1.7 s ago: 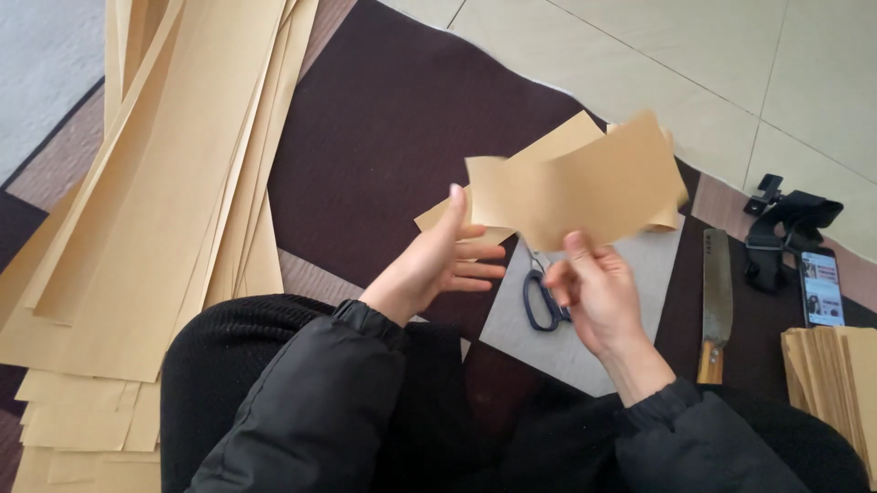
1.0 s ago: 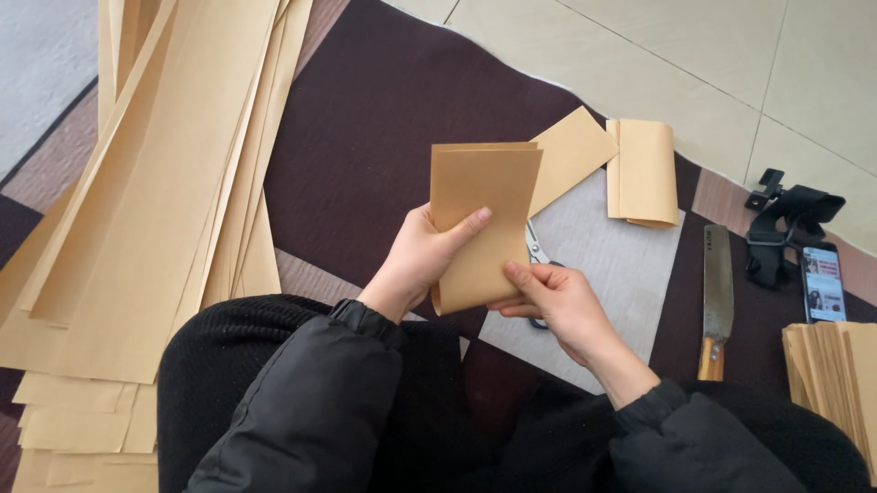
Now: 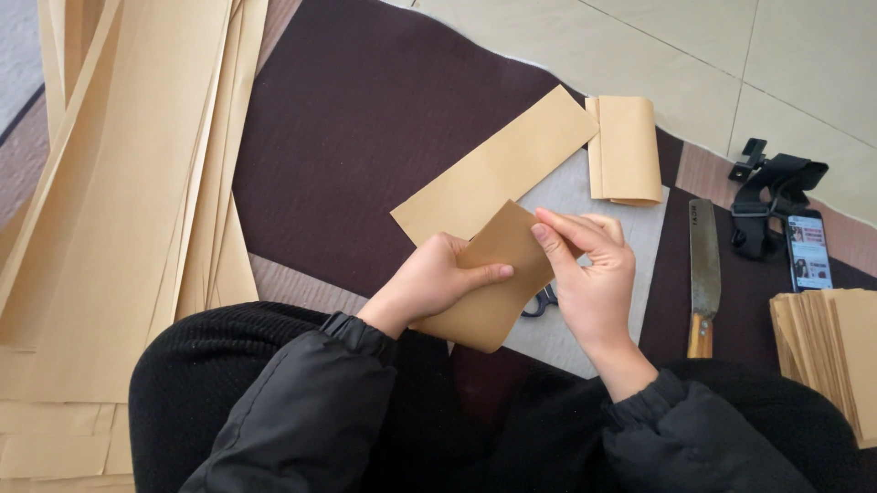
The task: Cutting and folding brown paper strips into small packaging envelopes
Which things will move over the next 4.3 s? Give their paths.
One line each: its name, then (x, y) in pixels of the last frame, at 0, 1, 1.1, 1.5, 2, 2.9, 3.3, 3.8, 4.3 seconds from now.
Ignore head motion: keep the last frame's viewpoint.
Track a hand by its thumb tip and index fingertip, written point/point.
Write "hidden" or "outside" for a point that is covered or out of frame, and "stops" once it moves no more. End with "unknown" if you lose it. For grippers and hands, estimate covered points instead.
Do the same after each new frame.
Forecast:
brown paper strip: (493, 278) (501, 282) (501, 282) (511, 268) (504, 213) (487, 287) (503, 280) (501, 274) (445, 204)
blue-handled scissors: (541, 293) (541, 293) (541, 293) (541, 293) (541, 293) (541, 293) (541, 293) (541, 293) (523, 244)
left hand: (513, 276)/(492, 283) (518, 275)/(500, 286) (519, 275)/(501, 287) (504, 275)/(487, 279) (413, 176)/(423, 182) (496, 240)/(478, 238) (493, 242)/(471, 240) (482, 226)/(462, 226) (390, 151)/(403, 149)
right hand: (534, 230)/(537, 215) (539, 224)/(546, 208) (537, 223)/(545, 207) (565, 211)/(569, 203) (585, 202)/(586, 198) (513, 236)/(516, 221) (534, 223)/(543, 237) (560, 215)/(557, 237) (528, 279)/(541, 264)

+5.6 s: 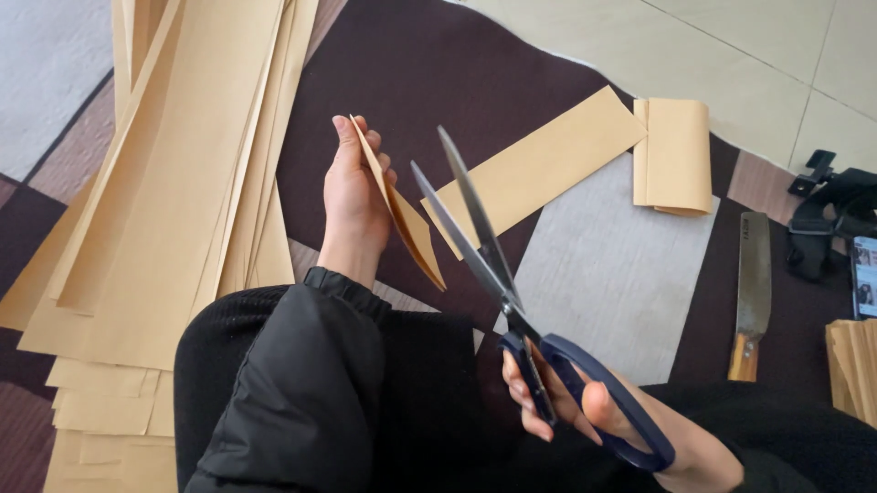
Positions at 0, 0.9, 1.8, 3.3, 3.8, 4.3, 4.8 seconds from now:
brown paper strip: (400, 212) (432, 205) (471, 224) (463, 222) (455, 218) (425, 217) (492, 202)
blue-handled scissors: (513, 310) (515, 308) (522, 293) (515, 287) (569, 260) (506, 298) (519, 291)
left hand: (331, 122)/(368, 126) (387, 126)/(417, 151) (437, 147)/(464, 175) (434, 149)/(456, 167) (411, 140)/(436, 164) (363, 142)/(397, 160) (406, 168)/(429, 177)
right hand: (601, 383)/(509, 366) (591, 378)/(501, 358) (588, 353)/(505, 341) (568, 332)/(513, 360) (555, 298)/(555, 301) (542, 323)/(540, 294) (559, 252)/(556, 250)

